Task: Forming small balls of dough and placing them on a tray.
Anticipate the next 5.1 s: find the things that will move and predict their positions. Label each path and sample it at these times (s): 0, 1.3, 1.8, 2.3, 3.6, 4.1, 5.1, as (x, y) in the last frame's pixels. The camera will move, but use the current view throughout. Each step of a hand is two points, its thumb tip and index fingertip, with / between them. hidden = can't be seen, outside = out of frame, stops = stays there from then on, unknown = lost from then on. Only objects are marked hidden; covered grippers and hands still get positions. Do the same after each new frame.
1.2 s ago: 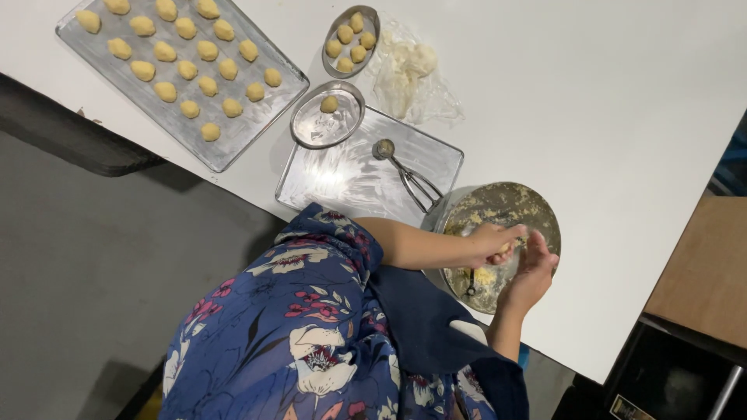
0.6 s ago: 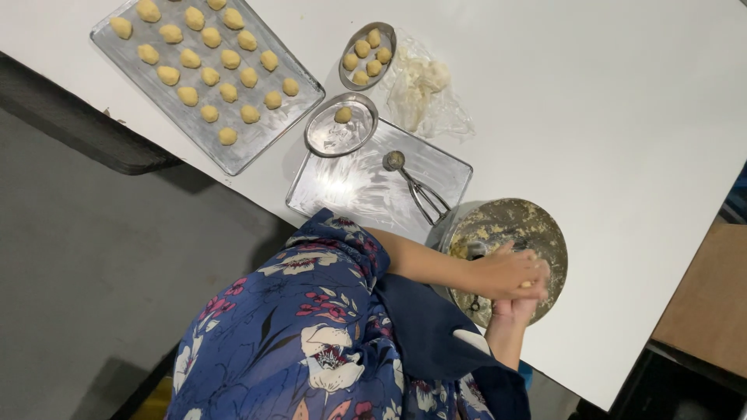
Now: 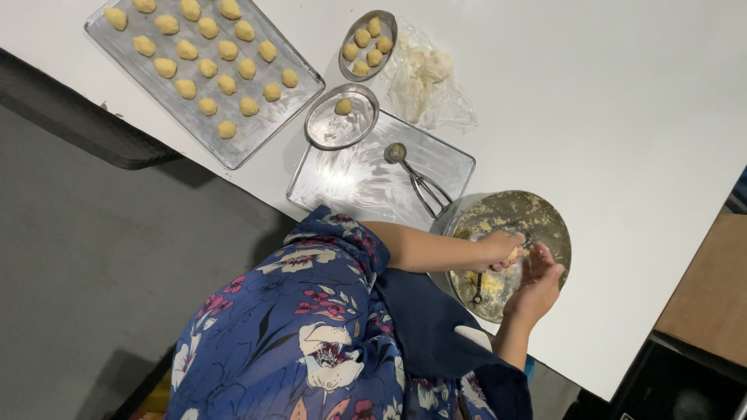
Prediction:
yellow dough ball: (515, 253) hidden (370, 110) stops
small black measuring spoon: (480, 285) (480, 285) (490, 257) (513, 251) (496, 251) (511, 251) (511, 252)
left hand: (522, 235)/(519, 254) (359, 99)/(365, 87) (469, 191)/(490, 179) (456, 262)/(481, 233) (477, 270)/(513, 235) (490, 270)/(521, 242) (510, 251)/(532, 219)
right hand: (565, 267)/(545, 244) (524, 270)/(519, 265) (483, 274)/(479, 277) (501, 277)/(505, 266) (490, 265)/(489, 253) (503, 264)/(503, 253) (506, 267)/(505, 256)

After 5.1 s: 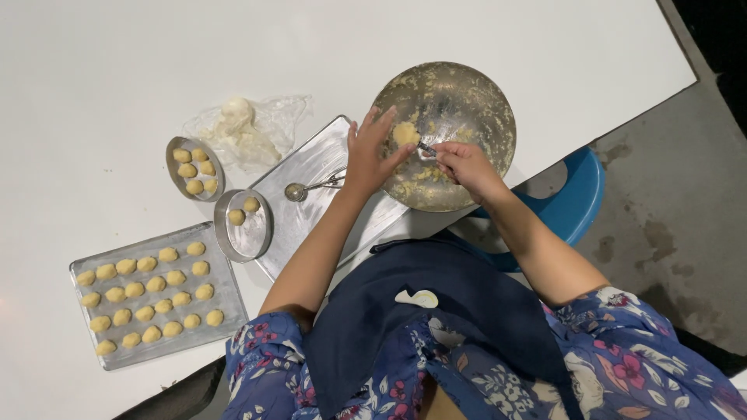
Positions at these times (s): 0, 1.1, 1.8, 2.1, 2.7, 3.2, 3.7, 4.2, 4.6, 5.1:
yellow dough ball: (405, 134) (406, 131) (443, 134) (429, 126) (419, 125) (411, 124) (439, 134) (417, 114) (416, 118) (414, 124)
small black measuring spoon: (423, 146) (436, 159) (407, 206) stops
left hand: (418, 149)/(398, 108) (402, 118)/(410, 112) (405, 118)/(432, 120) (412, 107)/(430, 112) (430, 116)/(422, 83) (398, 96)/(411, 115) (438, 105)/(445, 111) (405, 89)/(421, 103) (456, 129)/(461, 87) (398, 99)/(417, 115)
right hand: (440, 156)/(432, 149) (433, 161)/(440, 154) (449, 100)/(442, 122) (408, 142)/(403, 113) (405, 125)/(390, 127) (406, 120)/(395, 109) (416, 108)/(406, 123) (405, 114)/(399, 103) (433, 102)/(418, 124) (396, 129)/(384, 111)

